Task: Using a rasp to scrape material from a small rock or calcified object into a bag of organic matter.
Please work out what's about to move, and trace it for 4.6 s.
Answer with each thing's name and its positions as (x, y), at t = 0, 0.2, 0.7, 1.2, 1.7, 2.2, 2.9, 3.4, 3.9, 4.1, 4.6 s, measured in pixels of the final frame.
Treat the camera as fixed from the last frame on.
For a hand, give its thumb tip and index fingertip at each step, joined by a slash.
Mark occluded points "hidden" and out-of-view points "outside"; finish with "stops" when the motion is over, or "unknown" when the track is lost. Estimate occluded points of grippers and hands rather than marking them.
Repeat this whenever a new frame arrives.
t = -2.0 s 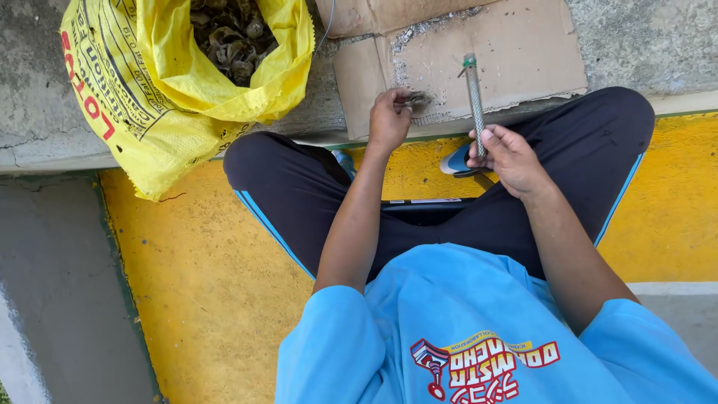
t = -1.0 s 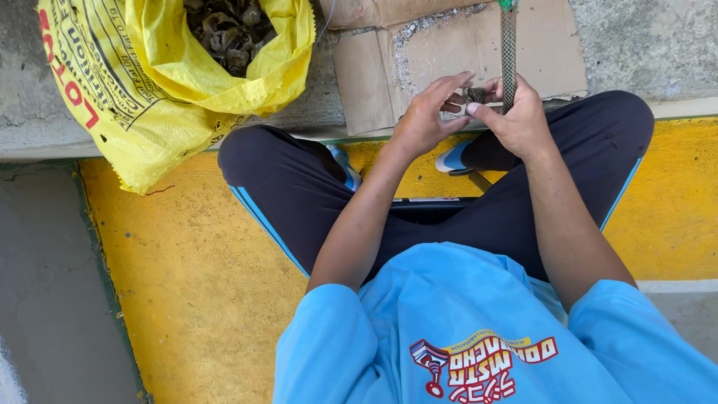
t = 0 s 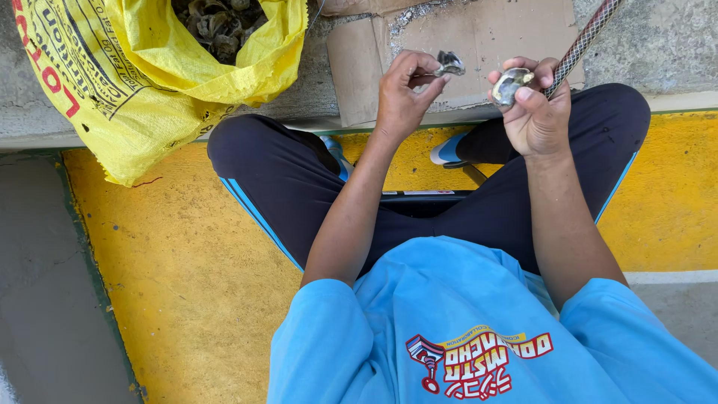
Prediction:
metal rod tool with nail and green tie: (581, 47) (569, 45) (517, 46) (511, 39) (535, 52) (524, 58) (452, 86) (441, 107) (425, 114) (436, 105) (426, 108)
dark and white oyster shell: (450, 64) (446, 59) (443, 66) (430, 79) (439, 74) (424, 70) (389, 77) (391, 89) stops
rounded grey oyster shell: (510, 86) (508, 88) (481, 92) (482, 70) (459, 64) stops
left hand: (446, 77)/(437, 68) (440, 76)/(431, 68) (434, 79)/(423, 75) (430, 90)/(440, 58) (447, 89)/(436, 57) (434, 79)/(436, 35) (407, 59)/(391, 74) (383, 81)/(380, 79) (385, 80)/(377, 86) stops
right hand: (518, 90)/(540, 82) (516, 90)/(536, 84) (482, 98)/(504, 90) (480, 83)/(496, 65) (494, 89)/(515, 90) (490, 101)/(506, 105) (467, 114)/(461, 135) (442, 131)/(448, 139) (434, 135)/(439, 130) (439, 134)/(443, 123) (436, 134)/(441, 129)

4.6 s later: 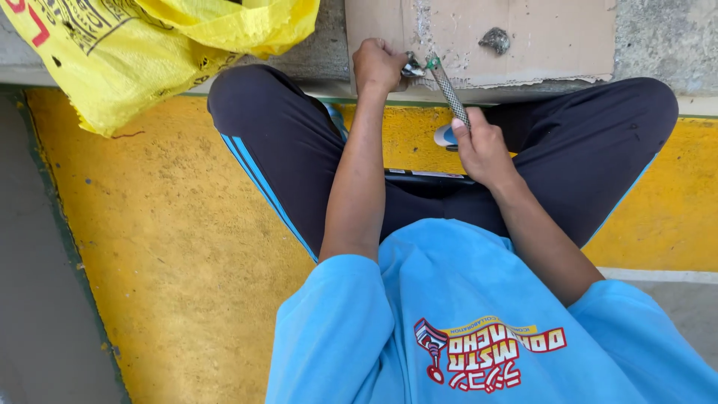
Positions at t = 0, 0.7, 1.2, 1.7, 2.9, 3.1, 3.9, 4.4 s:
metal rod tool with nail and green tie: (449, 94) (469, 89) (456, 92) (452, 103) (451, 99) (462, 97) (442, 107) (483, 99)
right hand: (456, 123)/(460, 119) (467, 123)/(471, 116) (463, 125)/(467, 118) (466, 125)/(469, 120) (462, 124)/(468, 129) (463, 126)/(470, 130) (469, 123)/(467, 126) (523, 102)/(491, 142)

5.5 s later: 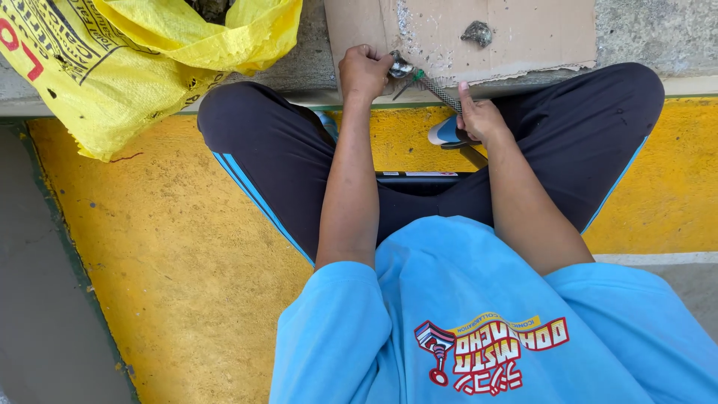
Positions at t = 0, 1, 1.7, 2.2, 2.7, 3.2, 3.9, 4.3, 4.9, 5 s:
metal rod tool with nail and green tie: (442, 94) (508, 117) (587, 104) (449, 80) (454, 80) (454, 80) (449, 88) (440, 93) (474, 70) (465, 71)
left hand: (390, 58)/(383, 66) (395, 56)/(388, 61) (399, 62)/(393, 61) (397, 62)/(389, 63) (399, 59)/(385, 65) (402, 58)/(387, 64) (402, 58)/(388, 65) (399, 61)/(385, 67) (399, 82)/(398, 67) (404, 86)/(398, 67)
right hand: (461, 82)/(463, 125) (510, 107)/(520, 146) (514, 108)/(528, 143) (469, 109)/(462, 120) (464, 119)/(463, 121) (468, 117)/(465, 118) (467, 119)/(466, 121) (463, 117)/(464, 122) (489, 105)/(477, 119) (484, 105)/(472, 118)

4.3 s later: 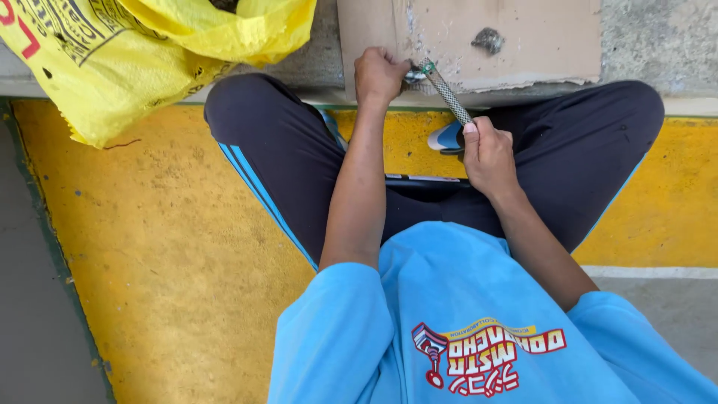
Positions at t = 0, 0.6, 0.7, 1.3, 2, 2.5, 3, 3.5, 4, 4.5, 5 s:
metal rod tool with nail and green tie: (449, 98) (484, 77) (476, 77) (452, 82) (457, 84) (475, 76) (499, 69) (488, 71) (525, 63) (532, 60) (548, 55)
dark and white oyster shell: (414, 75) (410, 66) (411, 64) (411, 63) (418, 63) (417, 64) (422, 60) (418, 67) (417, 40) (467, 81) (480, 80)
left hand: (408, 63)/(394, 68) (408, 85)/(408, 69) (412, 89)/(408, 69) (417, 82)/(406, 54) (423, 81)/(411, 54) (424, 82)/(414, 53) (425, 80)/(415, 50) (423, 85)/(415, 55) (410, 27)/(418, 49) (465, 52)/(457, 94) (474, 51)/(466, 93)
right hand: (470, 123)/(471, 128) (497, 113)/(483, 126) (492, 112)/(479, 125) (469, 112)/(464, 121) (480, 114)/(474, 122) (485, 114)/(477, 117) (489, 114)/(481, 120) (492, 110)/(483, 117) (524, 105)/(503, 118) (489, 88)/(514, 91) (503, 85)/(524, 82)

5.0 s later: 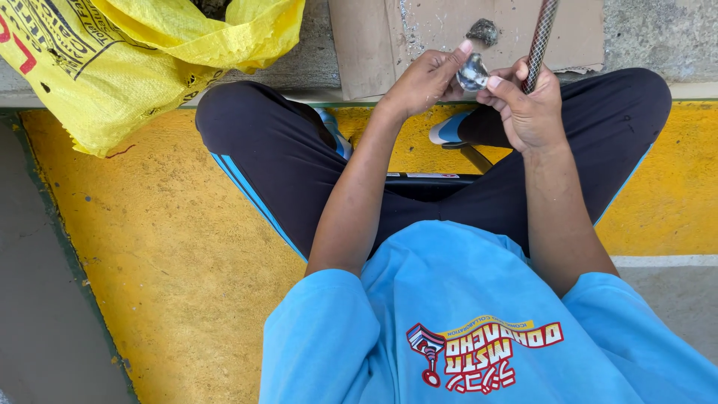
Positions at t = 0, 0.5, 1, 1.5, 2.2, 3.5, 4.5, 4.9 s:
metal rod tool with nail and green tie: (540, 47) (693, 36) (543, 83) (542, 63) (571, 73) (455, 118) (471, 88) (467, 96)
rounded grey oyster shell: (482, 31) (482, 31) (480, 56) (477, 78) (479, 37) (398, 69) (435, 74) (436, 76)
left hand: (464, 46)/(459, 88) (453, 64)/(448, 49) (463, 55)/(468, 33) (463, 84)/(473, 50) (450, 50)/(480, 21) (390, 64)/(391, 54) (433, 93)/(426, 46) (434, 97)/(431, 38)
right hand: (496, 80)/(517, 76) (650, 30)/(631, 37) (518, 125)/(516, 140) (536, 99)/(527, 126) (562, 124)/(537, 136) (477, 137)/(478, 140) (477, 120)/(480, 122) (475, 125)/(484, 126)

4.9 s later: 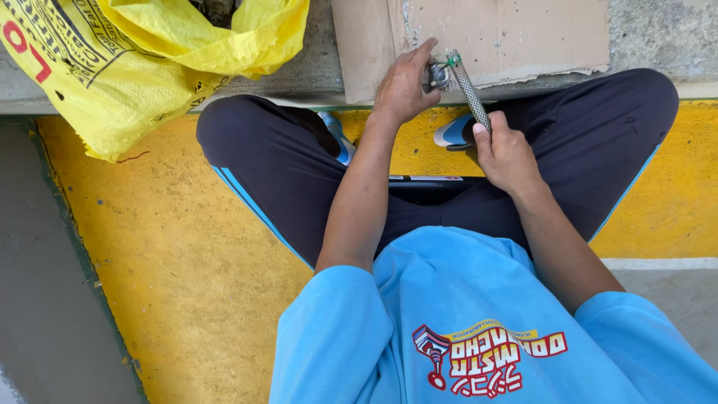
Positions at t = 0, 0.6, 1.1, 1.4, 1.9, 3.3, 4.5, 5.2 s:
metal rod tool with nail and green tie: (470, 94) (474, 86) (488, 75) (490, 77) (542, 63) (479, 82) (501, 79) (484, 76)
rounded grey oyster shell: (438, 75) (436, 73) (435, 68) (438, 68) (444, 60) (438, 65) (441, 63) (429, 62)
left hand: (437, 96)/(433, 36) (436, 92)/(436, 35) (437, 88)/(432, 30) (438, 89)/(435, 33) (435, 51)/(438, 56) (439, 84)/(432, 60) (443, 81)/(434, 60) (430, 58)/(416, 59)
right hand: (479, 123)/(488, 124) (483, 119)/(486, 117) (498, 113)/(498, 113) (498, 116)/(498, 116) (539, 110)/(524, 111) (487, 116)/(489, 115) (491, 119)/(497, 116) (491, 113)/(491, 117)

